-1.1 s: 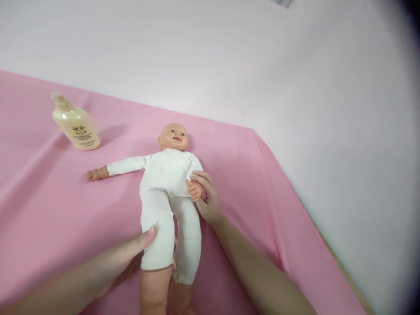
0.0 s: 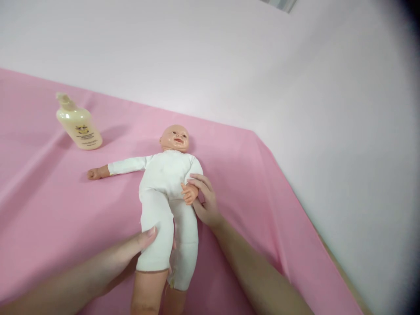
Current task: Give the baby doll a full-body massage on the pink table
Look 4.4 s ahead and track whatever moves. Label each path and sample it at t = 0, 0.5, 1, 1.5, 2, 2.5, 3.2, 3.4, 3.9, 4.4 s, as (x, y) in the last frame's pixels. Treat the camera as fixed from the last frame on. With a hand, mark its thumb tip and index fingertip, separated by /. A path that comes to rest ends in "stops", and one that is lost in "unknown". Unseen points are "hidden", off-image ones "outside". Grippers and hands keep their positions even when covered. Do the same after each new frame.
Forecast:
left hand: (161, 222)/(179, 245) (154, 213)/(174, 239) (152, 207)/(173, 236) (157, 211)/(172, 237) (160, 214)/(173, 243) (161, 215)/(177, 231) (161, 218)/(173, 224) (160, 218)/(171, 218) (155, 212)/(163, 206) (155, 212)/(164, 208)
right hand: (193, 194)/(187, 182) (198, 186)/(197, 174) (196, 187)/(196, 174) (196, 187)/(196, 174) (196, 186)/(197, 173) (197, 187)/(197, 173) (193, 187)/(198, 175) (194, 185)/(199, 178) (199, 183)/(200, 178) (194, 184)/(199, 178)

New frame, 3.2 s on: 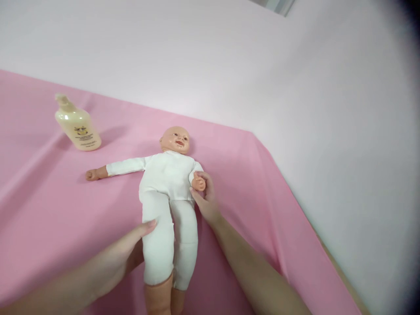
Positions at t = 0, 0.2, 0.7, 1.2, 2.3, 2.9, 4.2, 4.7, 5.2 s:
left hand: (160, 219)/(172, 224) (160, 218)/(170, 218) (155, 212)/(162, 207) (155, 212)/(163, 209) stops

